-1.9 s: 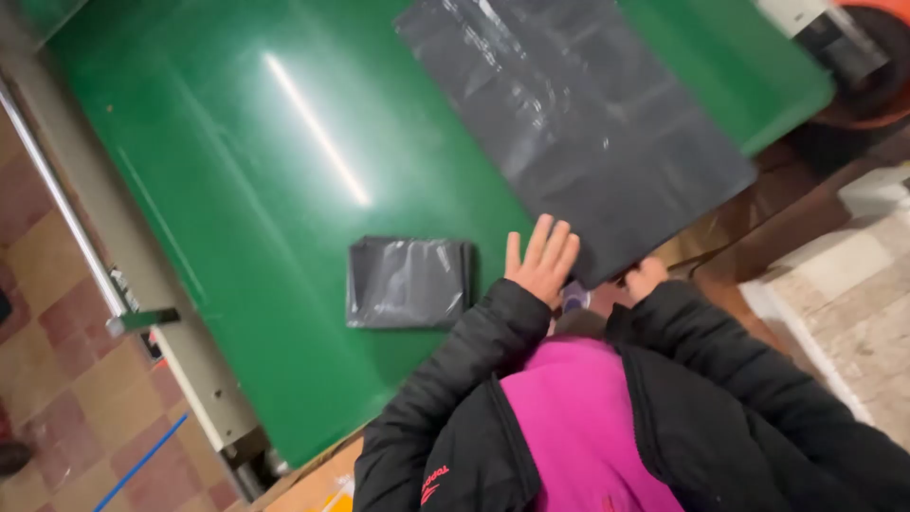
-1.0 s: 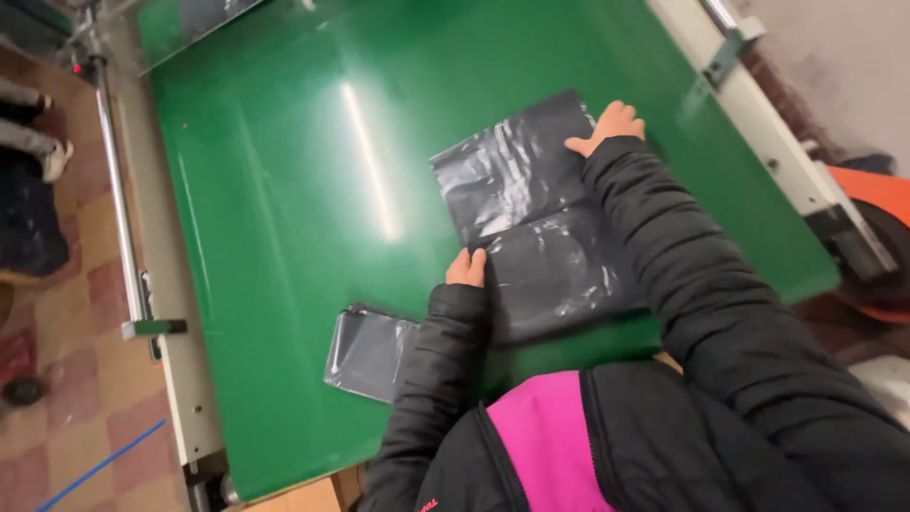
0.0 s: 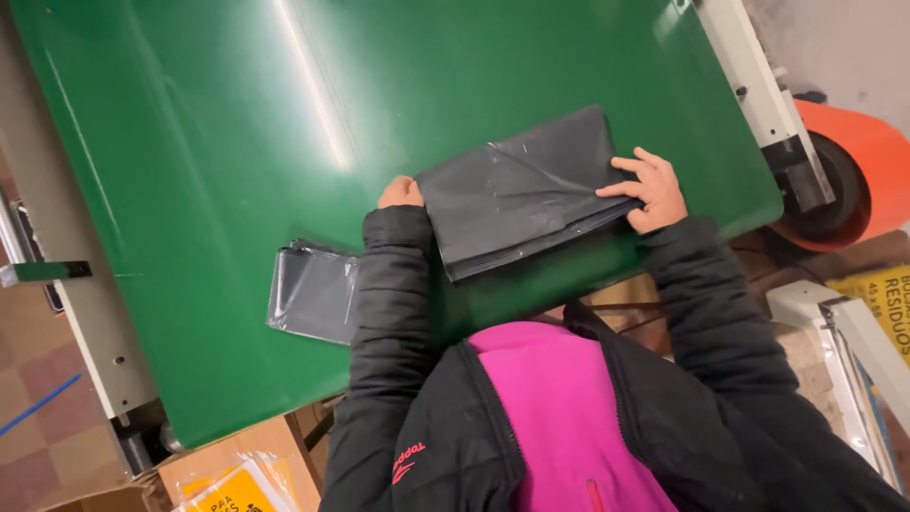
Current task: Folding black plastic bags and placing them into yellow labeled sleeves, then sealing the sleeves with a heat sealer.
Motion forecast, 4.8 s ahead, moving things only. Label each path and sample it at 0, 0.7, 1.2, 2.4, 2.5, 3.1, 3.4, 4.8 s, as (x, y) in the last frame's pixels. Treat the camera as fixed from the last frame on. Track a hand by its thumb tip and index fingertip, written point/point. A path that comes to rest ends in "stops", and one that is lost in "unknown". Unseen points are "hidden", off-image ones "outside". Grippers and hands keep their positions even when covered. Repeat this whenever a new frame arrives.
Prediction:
stack of black plastic bags: (523, 192) (520, 201) (566, 222) hidden hidden hidden (534, 194) (526, 270)
yellow labeled sleeve: (235, 491) (235, 491) (235, 491) outside (241, 508) (243, 505) outside (467, 163)
left hand: (414, 180)/(418, 181) (512, 273)/(467, 209) (527, 202)/(526, 231) (298, 463)/(291, 463) (288, 471)/(285, 470) outside/(254, 511) (160, 499)/(162, 502) (462, 254)/(445, 250)
right hand: (639, 206)/(607, 188) (554, 174)/(572, 120) (580, 284)/(569, 260) unknown

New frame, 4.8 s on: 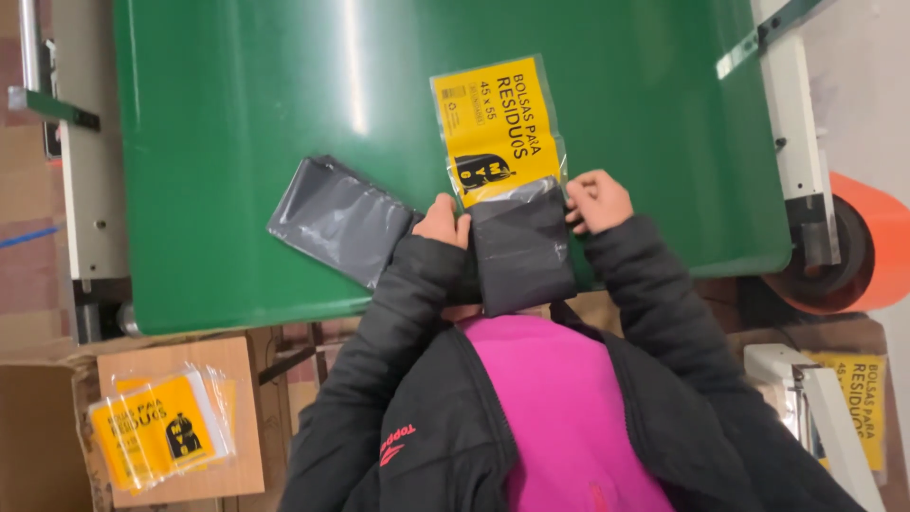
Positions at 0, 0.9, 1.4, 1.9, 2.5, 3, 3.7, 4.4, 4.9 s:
stack of black plastic bags: (341, 222) (348, 224) (349, 229) (434, 202) (431, 259) (447, 260) (380, 267) hidden hidden
yellow labeled sleeve: (498, 131) (503, 173) (474, 199) (474, 199) (474, 199) (474, 199) (474, 199) (474, 199) hidden
yellow labeled sleeve: (159, 427) (159, 427) (159, 427) (147, 424) (138, 268) (314, 175) (301, 171) (360, 155) (498, 188)
left hand: (467, 215)/(452, 206) (333, 178)/(320, 171) (222, 281)/(216, 269) (211, 415)/(204, 418) (224, 278)/(227, 272) (356, 212)/(351, 206) (299, 248)/(284, 248) (294, 186)/(282, 186) (519, 201)/(514, 166)
right hand: (569, 185)/(572, 185) (599, 174)/(602, 182) (362, 213)/(373, 189) (431, 210)/(447, 200) (432, 247)/(431, 237) (461, 253)/(456, 237) (389, 195)/(405, 189) (437, 120)/(435, 131) (574, 204)/(577, 203)

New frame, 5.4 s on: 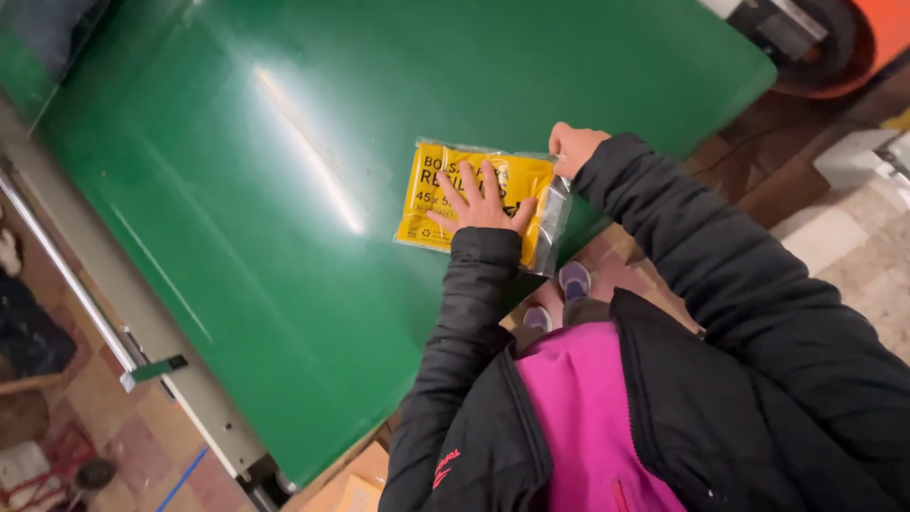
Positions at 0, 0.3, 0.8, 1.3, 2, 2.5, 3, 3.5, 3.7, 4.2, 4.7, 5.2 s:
yellow labeled sleeve: hidden hidden hidden hidden hidden (869, 374) outside outside stops
yellow labeled sleeve: (481, 203) (467, 228) outside outside (867, 328) (908, 308) (892, 282) (896, 284) (900, 284) (893, 281) outside outside
left hand: (532, 201)/(484, 161) (525, 214)/(468, 177) (641, 395)/(694, 330) (853, 332)/(867, 313) (809, 238)/(804, 235) (870, 214)/(852, 214) (863, 196)/(849, 193) (869, 194)/(855, 190) (875, 197)/(863, 193) (860, 203)/(850, 202) outside outside
right hand: (555, 170)/(556, 150) (535, 165)/(532, 143) (663, 404)/(612, 367) outside outside outside outside outside outside stops

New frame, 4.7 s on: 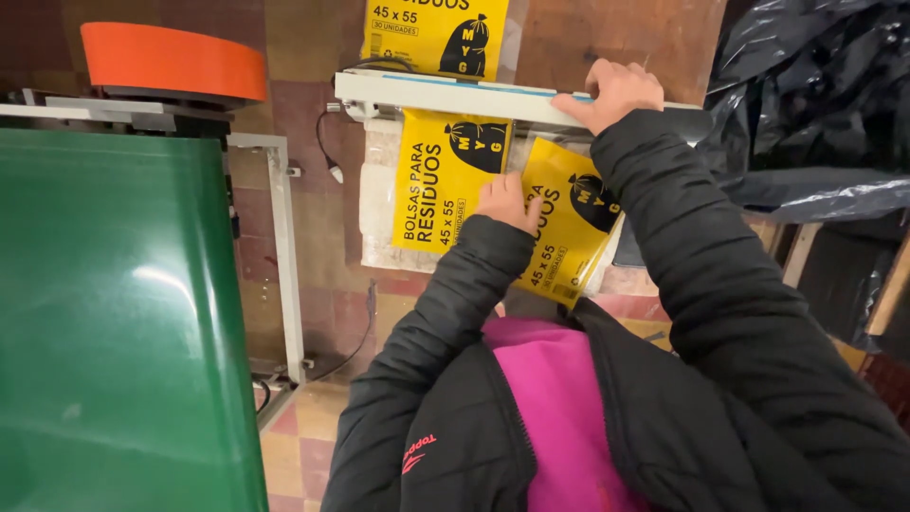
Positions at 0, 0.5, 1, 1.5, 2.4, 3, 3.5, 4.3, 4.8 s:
yellow labeled sleeve: (569, 222) (569, 222) (569, 222) (569, 222) (525, 200) (473, 183) (469, 189) hidden hidden
yellow labeled sleeve: (449, 182) (449, 182) (458, 185) (461, 186) (370, 215) (322, 236) (332, 255) (470, 189) (470, 188)
white heat sealer arm: (523, 104) (522, 105) (524, 108) (530, 110) (563, 96) (563, 96) (522, 110) stops
left hand: (542, 198)/(520, 177) (474, 172)/(464, 169) (431, 175)/(396, 164) (435, 170)/(394, 163) (356, 221)/(343, 210) (314, 249)/(296, 235) (315, 266)/(302, 244) (453, 186)/(422, 166) (465, 192)/(413, 172)
right hand: (558, 101)/(597, 93) (561, 103)/(599, 96) (563, 102)/(598, 94) (565, 104)/(601, 97) (494, 243)/(512, 195) (455, 194)/(467, 156) (517, 108)/(540, 89) stops

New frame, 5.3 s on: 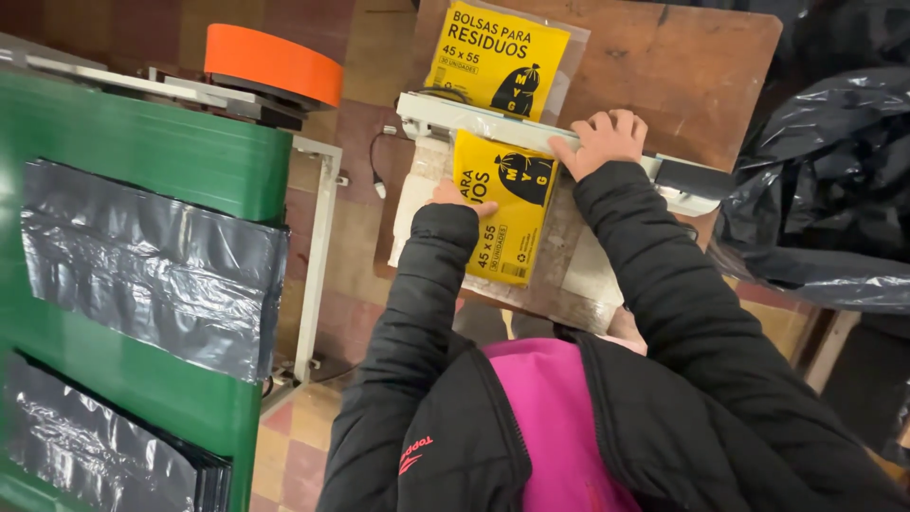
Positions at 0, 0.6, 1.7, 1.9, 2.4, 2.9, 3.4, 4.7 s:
yellow labeled sleeve: (500, 206) (504, 209) outside outside outside outside hidden hidden
stack of black plastic bags: (111, 444) (111, 444) (111, 444) (111, 444) (111, 444) (111, 444) (147, 460) (158, 423)
left hand: (491, 207)/(453, 190) (495, 201)/(487, 188) outside outside outside outside outside (148, 490)/(137, 491)
right hand: (554, 143)/(575, 128) (557, 144)/(578, 129) outside outside outside (241, 450)/(244, 440) (213, 414)/(243, 400) (70, 381)/(41, 368)

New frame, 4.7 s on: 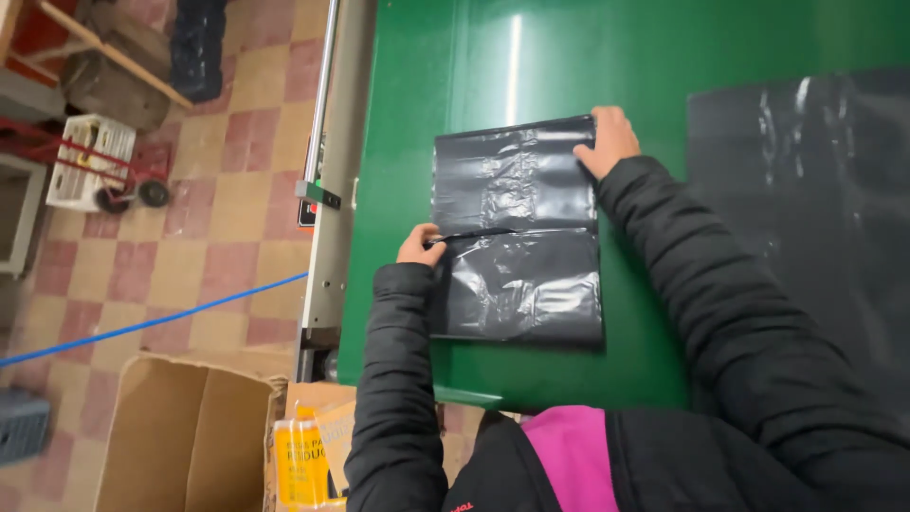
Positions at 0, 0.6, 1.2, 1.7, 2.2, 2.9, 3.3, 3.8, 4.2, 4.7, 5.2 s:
stack of black plastic bags: (518, 230) (504, 261) (480, 292) (471, 313) (532, 333) (529, 314) stops
stack of black plastic bags: (810, 242) (810, 242) (810, 242) (810, 242) (810, 242) (805, 294) (818, 262) (732, 212) (746, 215) (761, 260) (763, 260)
left hand: (444, 242)/(435, 226) (450, 233)/(442, 227) (502, 264)/(494, 230) (447, 358)/(447, 326) (505, 262)/(509, 307) (665, 426)/(707, 414) (769, 347)/(775, 334) (692, 228)/(678, 220) (705, 214)/(686, 212) (666, 206)/(647, 208) (786, 286)/(780, 226)
right hand: (579, 143)/(596, 112) (569, 231)/(558, 220) (474, 271)/(481, 230) (521, 315)/(532, 275) (563, 369)/(561, 356) (729, 447)/(731, 424) outside (864, 155)/outside (900, 92)/outside outside (791, 251)/(829, 206)

